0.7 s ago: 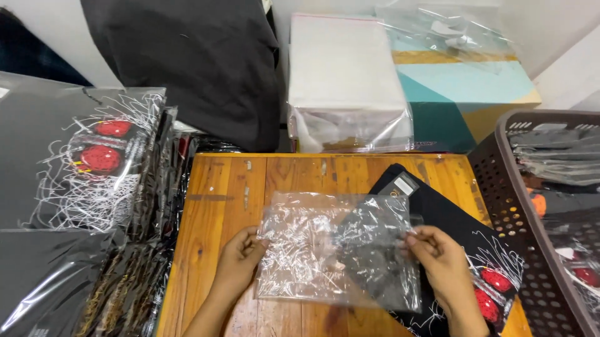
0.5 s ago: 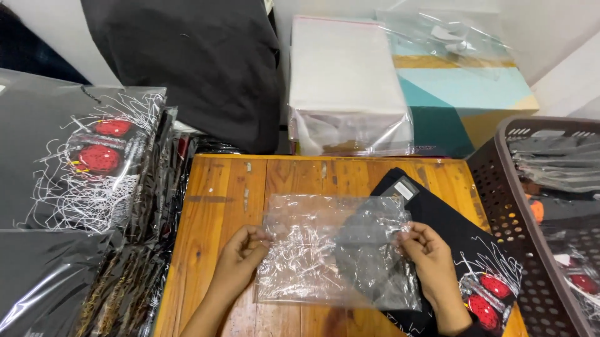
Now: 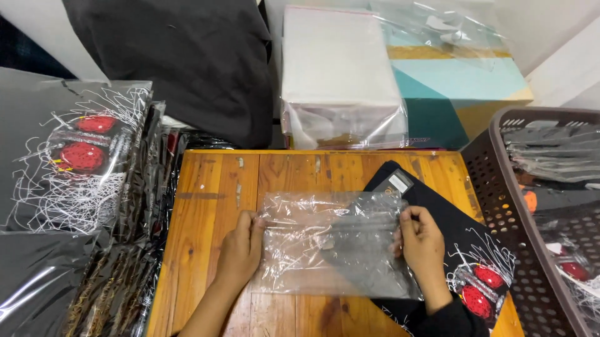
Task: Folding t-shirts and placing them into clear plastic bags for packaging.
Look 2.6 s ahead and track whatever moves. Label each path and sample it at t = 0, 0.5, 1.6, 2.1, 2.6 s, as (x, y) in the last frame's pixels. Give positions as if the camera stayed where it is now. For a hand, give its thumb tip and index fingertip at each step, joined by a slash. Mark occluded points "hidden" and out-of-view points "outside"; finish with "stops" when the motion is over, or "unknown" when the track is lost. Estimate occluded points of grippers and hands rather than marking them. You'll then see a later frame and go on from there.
clear plastic bag: (335, 243) (338, 248) (332, 252) (318, 281) outside
left hand: (259, 223)/(258, 230) (258, 228)/(259, 236) (250, 228)/(247, 210) (215, 291)/(197, 245) outside
right hand: (403, 213)/(398, 218) (410, 219)/(405, 218) (403, 232)/(401, 213) (361, 325)/(344, 296) unknown

